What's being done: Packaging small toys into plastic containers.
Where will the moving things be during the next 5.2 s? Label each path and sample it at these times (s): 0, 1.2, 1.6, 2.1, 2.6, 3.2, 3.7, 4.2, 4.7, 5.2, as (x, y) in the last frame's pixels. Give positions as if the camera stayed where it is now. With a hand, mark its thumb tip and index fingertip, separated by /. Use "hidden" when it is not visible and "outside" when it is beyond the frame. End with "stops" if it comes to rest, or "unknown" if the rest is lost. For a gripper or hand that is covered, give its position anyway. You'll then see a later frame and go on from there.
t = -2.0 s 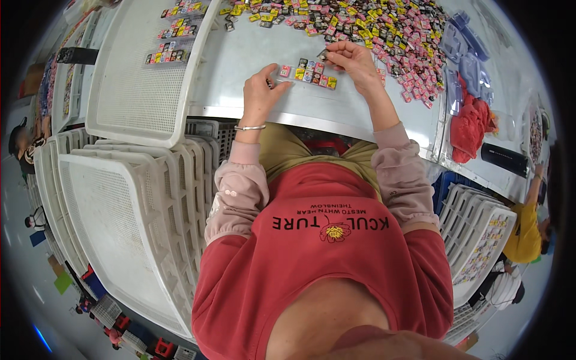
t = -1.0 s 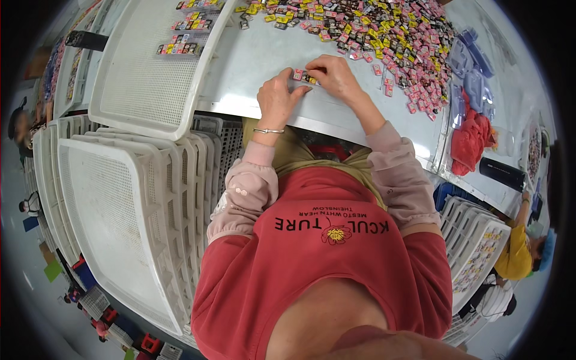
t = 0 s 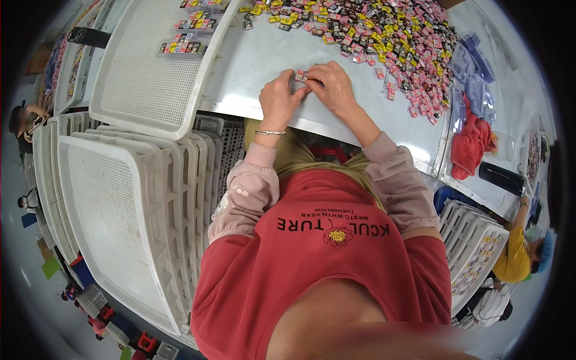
left hand: (308, 90)/(293, 75) (307, 91)/(294, 74) (307, 91)/(295, 73) (306, 92)/(301, 76) (304, 92)/(302, 75) (300, 91)/(298, 77) (305, 82)/(307, 71) (305, 83)/(307, 72) (302, 81)/(306, 77) (301, 86)/(301, 82)

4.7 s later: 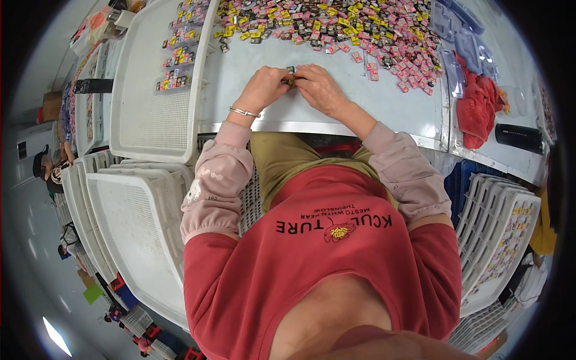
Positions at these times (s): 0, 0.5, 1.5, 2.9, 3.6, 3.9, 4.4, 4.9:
clear blister tray filled with colorful pieces: (291, 78) (291, 79) (295, 82) (173, 80) stops
small black wrapped piece: hidden hidden hidden hidden (390, 77) (403, 84) (416, 84) (420, 82)
left hand: (286, 86)/(289, 81) (286, 90)/(286, 87) (262, 79)/(265, 87) (206, 46)/(208, 39) (343, 62)/(349, 57) (345, 83)/(349, 82) (349, 88)/(351, 85) (349, 87)/(351, 83)
right hand: (301, 88)/(296, 82) (301, 87)/(295, 80) (315, 75)/(321, 80) (235, 56)/(231, 42) (385, 87)/(385, 74) (404, 92)/(397, 74) (424, 85)/(407, 70) (422, 91)/(414, 62)

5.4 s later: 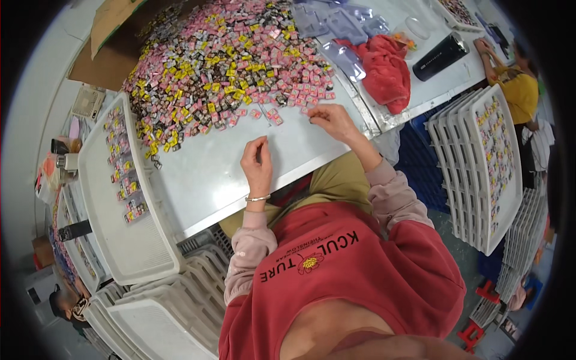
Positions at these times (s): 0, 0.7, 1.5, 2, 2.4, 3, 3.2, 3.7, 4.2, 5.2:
small black wrapped piece: (306, 112) (292, 112) stops
brown candy wrapper with white lining: hidden hidden (219, 52) (185, 89) (180, 98) (178, 98) (177, 101) (174, 101) (177, 100) (191, 129)
left hand: (265, 144)/(266, 139) (270, 141)/(271, 137) (172, 111)/(181, 108) (170, 107)/(171, 97) (178, 104)/(177, 98) (174, 105)/(173, 98) (174, 105)/(172, 98) (174, 104)/(169, 97) (174, 103)/(170, 99) (183, 137)/(178, 129)
right hand: (311, 120)/(309, 113) (273, 43)/(266, 37) (224, 51)/(220, 48) (189, 82)/(183, 79) (183, 95)/(180, 93) (181, 97)/(180, 94) (181, 101)/(178, 97) (180, 100)/(176, 98) (182, 98)/(179, 95) (198, 121)/(198, 119)

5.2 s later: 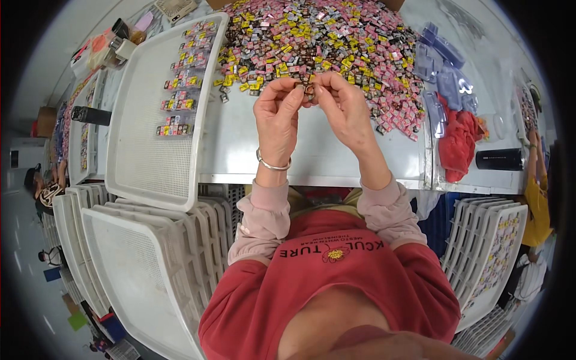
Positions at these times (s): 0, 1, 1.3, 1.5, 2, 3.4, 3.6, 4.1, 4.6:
brown candy wrapper with white lining: (307, 89) (330, 102) (333, 107) (331, 106) (333, 109) (365, 291) (358, 320) (390, 309) (399, 287)
left hand: (296, 91)/(294, 80) (313, 101)/(321, 89) (317, 110)/(322, 96) (316, 110)/(319, 95) (316, 103)/(321, 99) (325, 280)/(339, 260) (337, 269)/(352, 249) (336, 282)/(346, 263) (328, 282)/(350, 260)
right hand: (318, 87)/(315, 84) (342, 95)/(339, 93) (352, 93)/(337, 95) (344, 97)/(334, 94) (340, 101)/(337, 98) (364, 249)/(378, 243) (360, 286)/(374, 277) (392, 279)/(407, 256) (408, 264)/(426, 239)

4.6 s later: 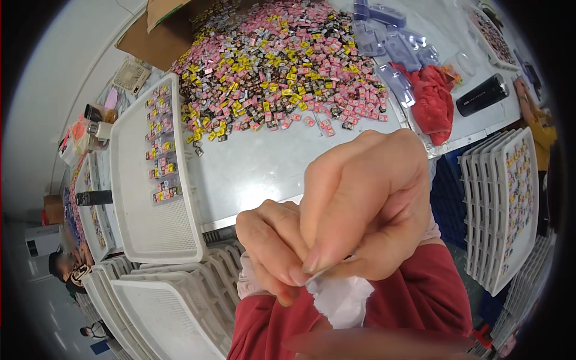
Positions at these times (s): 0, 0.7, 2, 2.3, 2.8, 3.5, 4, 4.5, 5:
brown candy wrapper with white lining: (340, 297) (339, 100) hidden hidden hidden hidden hidden hidden hidden
stack of bluish clear blister trays: (397, 85) hidden (393, 85) (398, 80) (305, 126) (296, 150) (341, 126) (350, 126) (400, 84)
left hand: (288, 299)/(297, 277) (275, 163)/(294, 165) (306, 175)/(305, 166) (309, 174)/(308, 165) (299, 162)/(289, 149) (290, 146)/(283, 126) (346, 117)/(337, 99) (364, 119)/(348, 101) (398, 78)/(391, 75)
right hand: (323, 279)/(313, 257) (357, 79)/(349, 62) (401, 80)/(402, 77) (400, 90)/(402, 88) (325, 143)/(323, 137) (304, 166)/(299, 163) (351, 141)/(345, 137) (359, 136)/(354, 135) (454, 116)/(448, 116)

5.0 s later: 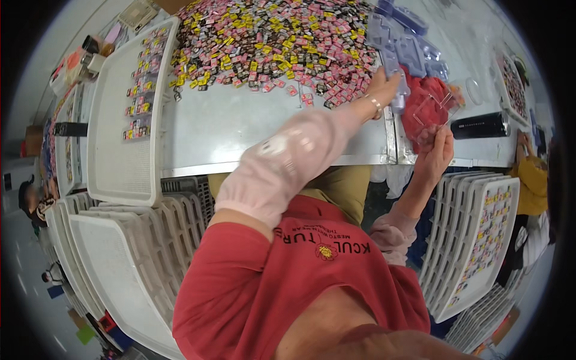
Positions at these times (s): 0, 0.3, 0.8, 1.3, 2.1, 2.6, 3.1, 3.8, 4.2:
empty clear blister tray: (430, 112) (393, 109) (252, 122) (262, 118) (262, 118) (256, 123) stops
small pink wrapped piece: hidden hidden hidden (282, 80) (227, 122) (237, 131) (243, 135) hidden hidden
left hand: (394, 74)/(388, 70) (353, 77)/(359, 82) (240, 129)/(228, 118) (233, 125)/(225, 115) (223, 120)/(226, 115) (236, 127)/(235, 124) (232, 135)/(232, 127) (248, 137)/(253, 130) (247, 133)/(247, 128)
right hand: (442, 127)/(435, 125) (390, 126)/(391, 116) (294, 101)/(290, 95) (283, 82)/(283, 72) (275, 87)/(276, 79) (264, 121)/(261, 111) (268, 121)/(262, 117) stops

